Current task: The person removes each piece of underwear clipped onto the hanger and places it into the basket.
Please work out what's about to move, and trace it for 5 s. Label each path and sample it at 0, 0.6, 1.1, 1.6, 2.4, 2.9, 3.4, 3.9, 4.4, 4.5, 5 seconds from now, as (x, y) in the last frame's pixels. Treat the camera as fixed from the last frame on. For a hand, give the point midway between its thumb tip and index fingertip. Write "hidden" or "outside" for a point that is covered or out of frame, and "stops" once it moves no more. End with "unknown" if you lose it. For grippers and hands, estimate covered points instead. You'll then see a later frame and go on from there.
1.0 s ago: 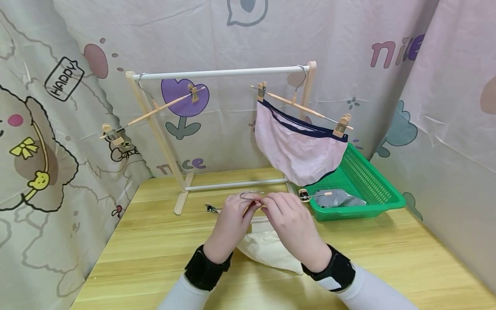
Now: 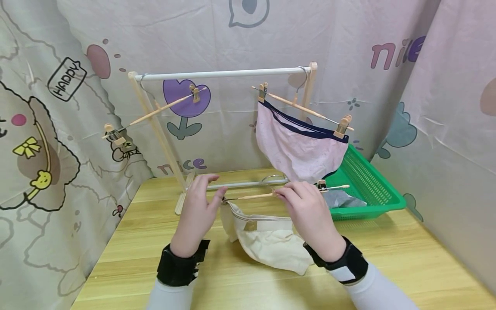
cream underwear: (268, 241) (264, 241) (262, 241) (259, 241) (258, 242) (258, 242) (258, 242) (258, 242) (258, 243) (258, 243) (258, 253)
right hand: (281, 197) (291, 191) stops

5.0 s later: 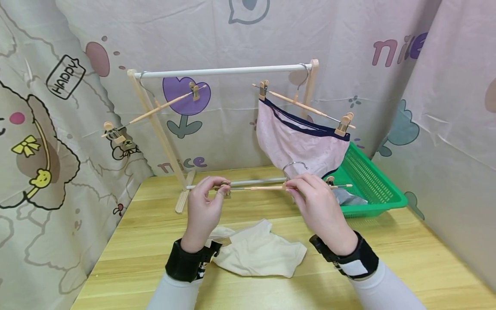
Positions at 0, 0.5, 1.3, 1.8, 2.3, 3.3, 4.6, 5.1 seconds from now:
wooden clip hanger: (283, 187) (284, 186) (284, 186) (283, 186) (282, 186) (248, 157) (220, 142) (214, 141)
left hand: (233, 186) (233, 187) (231, 187) (233, 189) (232, 189) (193, 175) (170, 171) (165, 171)
right hand: (291, 190) (293, 190) (292, 189) (290, 190) (290, 189) (259, 212) (246, 251) (244, 260)

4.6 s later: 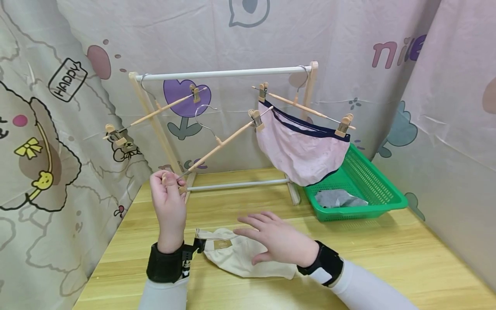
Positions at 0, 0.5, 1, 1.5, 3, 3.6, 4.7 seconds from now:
wooden clip hanger: (220, 144) (215, 142) (214, 142) (211, 142) (209, 142) (204, 141) (198, 140)
cream underwear: (246, 256) (246, 256) (246, 256) (241, 257) (246, 245) (258, 230) (287, 189)
left hand: (170, 173) (166, 173) (165, 173) (161, 173) (159, 173) (154, 174) (148, 175)
right hand: (246, 252) (244, 261) (245, 265) (245, 263) (256, 238) (263, 217) (305, 175)

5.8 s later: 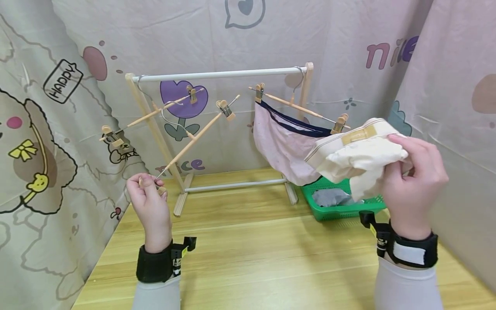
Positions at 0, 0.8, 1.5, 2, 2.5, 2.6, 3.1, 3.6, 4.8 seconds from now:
cream underwear: (358, 157) (405, 153) (363, 158) (343, 169) (334, 179) (333, 181) (326, 187) (325, 190) (326, 193)
right hand: (407, 143) (462, 136) (393, 140) (365, 151) (351, 162) (348, 164) (337, 174) (331, 182) (328, 181)

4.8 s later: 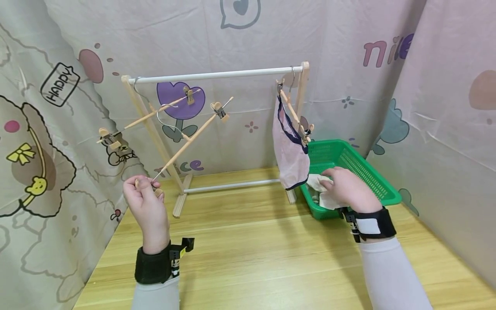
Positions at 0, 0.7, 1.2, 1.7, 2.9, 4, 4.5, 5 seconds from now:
wooden clip hanger: (190, 140) (194, 142) (199, 143) (194, 138) (174, 109) (170, 107) (172, 110) (172, 112)
left hand: (140, 178) (145, 177) (152, 177) (147, 171) (119, 131) (119, 119) (123, 122) (124, 127)

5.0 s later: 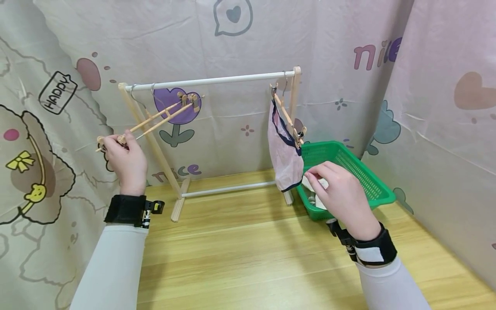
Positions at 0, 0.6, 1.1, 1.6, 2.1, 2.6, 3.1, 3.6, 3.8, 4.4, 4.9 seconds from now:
left hand: (122, 133) (126, 136) (123, 136) (120, 131) (133, 117) (178, 115) (216, 115) (243, 115) (251, 111) (276, 112) (309, 118)
right hand: (313, 178) (312, 179) (312, 179) (313, 178) (313, 178) (313, 178) (314, 178) (316, 180) (317, 181) (320, 180) (323, 180)

